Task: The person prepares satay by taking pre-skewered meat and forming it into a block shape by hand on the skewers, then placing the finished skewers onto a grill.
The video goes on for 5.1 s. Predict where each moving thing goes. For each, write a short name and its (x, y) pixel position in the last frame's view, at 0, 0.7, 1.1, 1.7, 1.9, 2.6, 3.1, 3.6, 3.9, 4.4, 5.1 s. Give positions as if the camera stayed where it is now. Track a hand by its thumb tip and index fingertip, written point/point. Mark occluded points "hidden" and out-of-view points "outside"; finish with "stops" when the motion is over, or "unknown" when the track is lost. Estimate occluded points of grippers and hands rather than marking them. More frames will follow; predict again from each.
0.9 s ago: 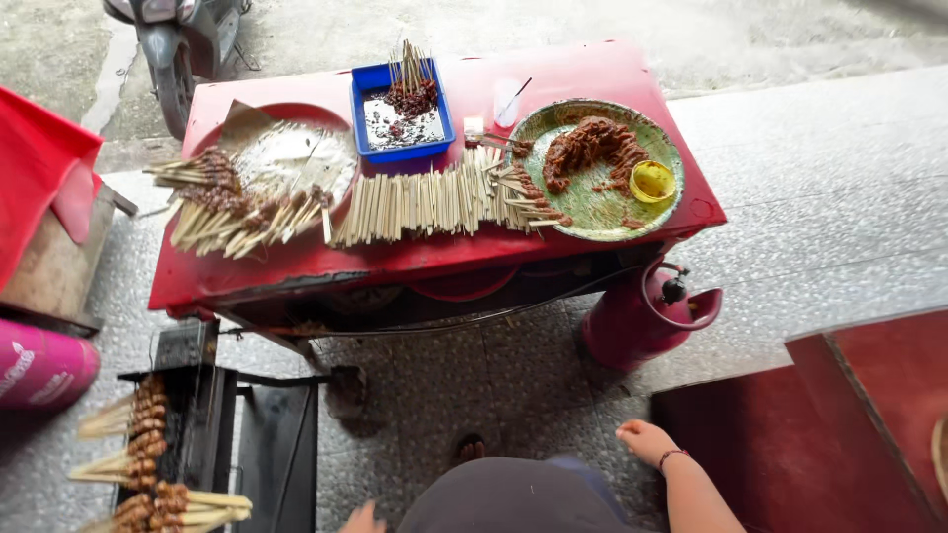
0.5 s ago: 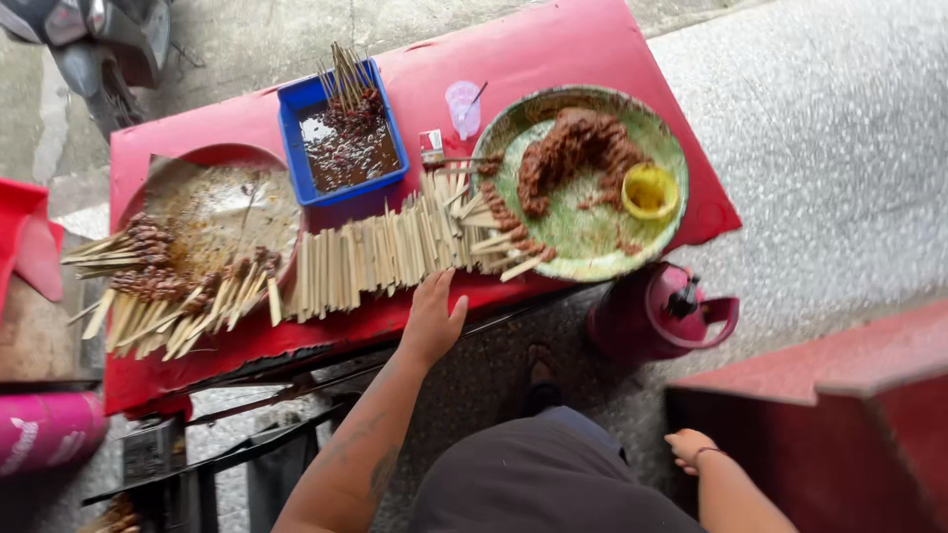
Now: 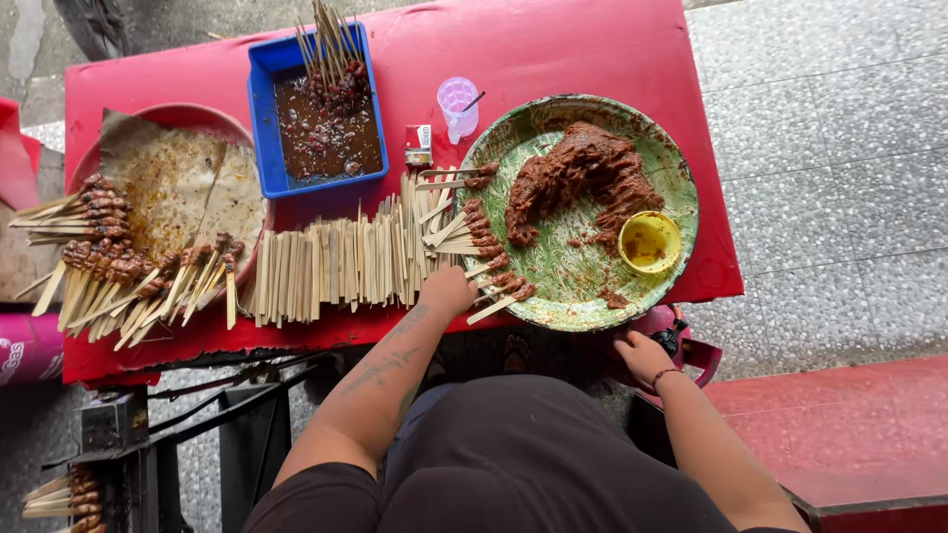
bunch of raw minced-meat satay skewers: (502, 289) (503, 289) (506, 287) (534, 258) (471, 262) (94, 474) outside outside (123, 521) stops
left hand: (485, 291)/(461, 290) (493, 306)/(481, 317) (502, 315)/(501, 317) (524, 302)/(524, 319) (474, 303)/(480, 323) (161, 493)/(200, 472) (150, 529)/(161, 511) (166, 509)/(184, 486) (236, 480)/(255, 469) (382, 352)/(388, 326) (458, 234)/(451, 241)
right hand: (613, 350)/(620, 350) (631, 370)/(634, 366) (607, 357)/(605, 350) (593, 204)/(524, 208) (538, 203)/(466, 207) (143, 365)/(98, 419) (156, 366)/(155, 411) (289, 340)/(289, 368) (330, 333)/(325, 357) (508, 313)/(490, 323) (640, 321)/(618, 324)

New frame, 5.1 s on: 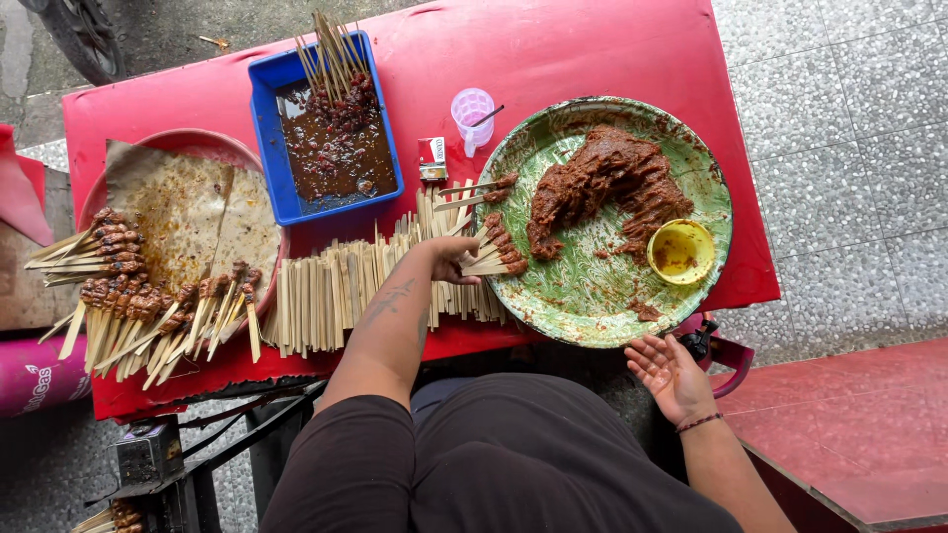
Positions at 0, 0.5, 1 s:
bunch of raw minced-meat satay skewers: (496, 249) (514, 247) (501, 273)
left hand: (479, 263)/(471, 267) (502, 290)/(498, 284) (481, 316)/(487, 330)
right hand: (670, 342)/(647, 344) (658, 307)/(636, 309) (560, 211)/(471, 222)

